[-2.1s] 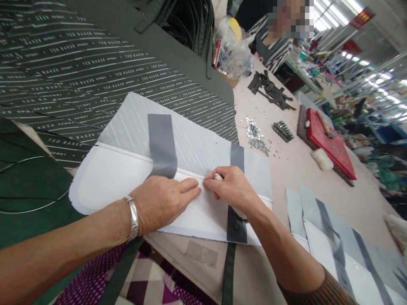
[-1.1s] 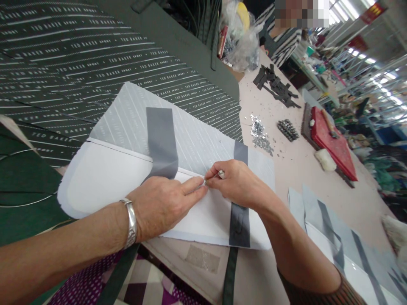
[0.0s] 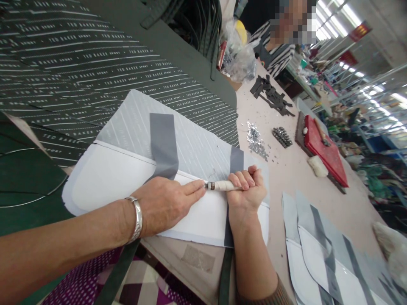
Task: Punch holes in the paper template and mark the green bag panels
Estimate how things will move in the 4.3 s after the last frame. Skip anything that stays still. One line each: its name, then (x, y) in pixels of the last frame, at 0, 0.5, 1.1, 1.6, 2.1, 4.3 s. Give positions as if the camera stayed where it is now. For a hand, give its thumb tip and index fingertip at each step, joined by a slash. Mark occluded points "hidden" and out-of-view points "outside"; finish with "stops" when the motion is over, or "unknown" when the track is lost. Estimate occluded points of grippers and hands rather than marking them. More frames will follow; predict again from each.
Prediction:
white-handled awl tool: (230, 185) (228, 185) (234, 187) (227, 190) (189, 162) outside
green bag panel with white backing: (176, 171) (172, 170) (178, 172) (174, 170) (174, 173) outside
left hand: (188, 200)/(203, 192) (188, 200)/(204, 192) (188, 200)/(202, 193) (189, 201)/(198, 194) (189, 201)/(193, 198) outside/(279, 248)
right hand: (260, 167)/(256, 171) (257, 168)/(255, 171) (274, 166)/(263, 171) (225, 169)/(209, 176) (168, 141)/(165, 158) outside

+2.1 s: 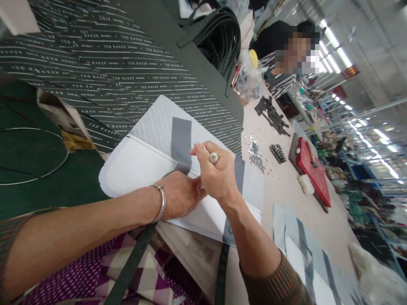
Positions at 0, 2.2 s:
white-handled awl tool: (211, 163) outside
green bag panel with white backing: (181, 172) outside
left hand: (199, 197)/(200, 195) (266, 299)/(274, 238)
right hand: (199, 144)/(191, 156) outside

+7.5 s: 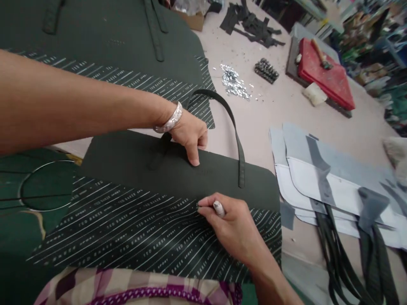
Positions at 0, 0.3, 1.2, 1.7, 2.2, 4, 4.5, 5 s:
white-handled awl tool: (219, 208) (226, 188) (217, 190) (215, 187) (216, 187) (264, 99) (258, 111) (248, 131)
green bag panel with white backing: (172, 208) (177, 194) (170, 192) (169, 197) (167, 195) hidden hidden (163, 143)
left hand: (194, 162)/(189, 149) (195, 155)/(191, 149) (204, 164)/(202, 170) (204, 162)/(203, 157) (205, 163)/(202, 171) unknown
right hand: (205, 208)/(200, 211) (210, 188)/(207, 190) (204, 188)/(201, 189) (204, 186)/(211, 191) (205, 186)/(211, 192) (258, 105)/(262, 103) (252, 98)/(255, 96) (226, 112)/(226, 121)

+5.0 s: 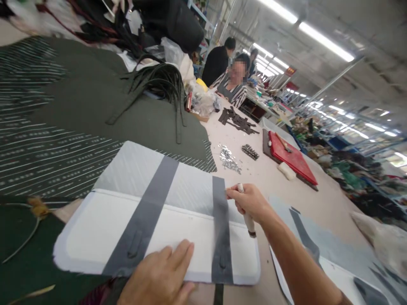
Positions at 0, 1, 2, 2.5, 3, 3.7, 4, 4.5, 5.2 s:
white-handled awl tool: (246, 212) (203, 214) (210, 228) (213, 231) (212, 229) (213, 232) (233, 224) (231, 230) (214, 215)
green bag panel with white backing: (169, 216) (159, 213) (161, 213) (160, 212) (158, 210) (157, 211) (165, 215) (171, 213) (166, 211)
small metal washer: (226, 194) (190, 217) stops
left hand: (188, 280)/(193, 249) (191, 282)/(193, 253) (191, 283)/(193, 253) (190, 280)/(193, 252) (190, 279)/(193, 252) (183, 289)/(191, 283) unknown
right hand: (228, 192)/(226, 198) (195, 215)/(197, 226) (195, 217)/(194, 225) (194, 218)/(194, 227) (192, 217)/(193, 224) (193, 218)/(192, 215) (221, 200)/(219, 207) (237, 203)/(226, 212) (244, 194)/(238, 200)

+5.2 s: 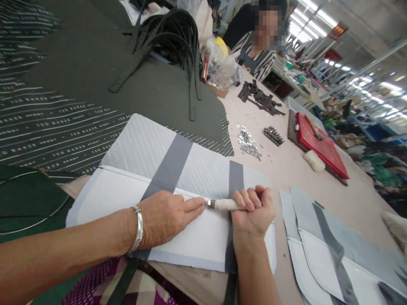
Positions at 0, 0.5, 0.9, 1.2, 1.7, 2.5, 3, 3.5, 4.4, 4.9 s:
white-handled awl tool: (231, 204) (229, 204) (230, 206) (230, 205) (219, 201) (215, 198) (193, 176) (179, 180) (242, 268) outside
green bag panel with white backing: (178, 195) (171, 193) (168, 191) (168, 191) (164, 190) (164, 189) (163, 196) (166, 199) (161, 200) outside
small metal washer: (207, 202) (207, 202) (207, 202) (207, 202) (207, 202) (207, 202) (207, 202) (207, 202) (207, 202) (297, 271)
left hand: (187, 214)/(202, 208) (189, 215)/(201, 210) (189, 216)/(201, 210) (190, 216)/(201, 210) (189, 214)/(201, 211) (189, 215)/(200, 212) (187, 218)/(189, 218) (186, 215)/(188, 216) (188, 212)/(186, 213) unknown
right hand: (269, 185)/(261, 191) (261, 186)/(256, 193) (256, 186)/(258, 196) (255, 185)/(257, 196) (259, 175)/(249, 185) (228, 180)/(216, 195) (171, 159)/(176, 176) (158, 169)/(163, 188) (228, 270)/(230, 247) outside

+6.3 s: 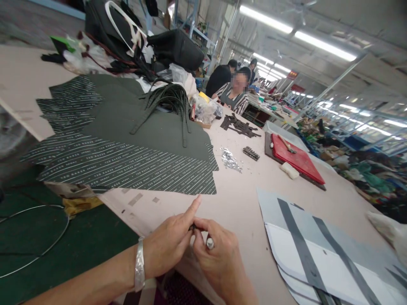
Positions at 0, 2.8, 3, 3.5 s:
white-handled awl tool: (209, 242) hidden (238, 244) (209, 257)
green bag panel with white backing: (143, 148) (156, 212) (162, 243) (163, 256)
left hand: (187, 231)/(199, 197) (182, 177)/(178, 174) (194, 194)/(189, 192) (182, 220)/(181, 208)

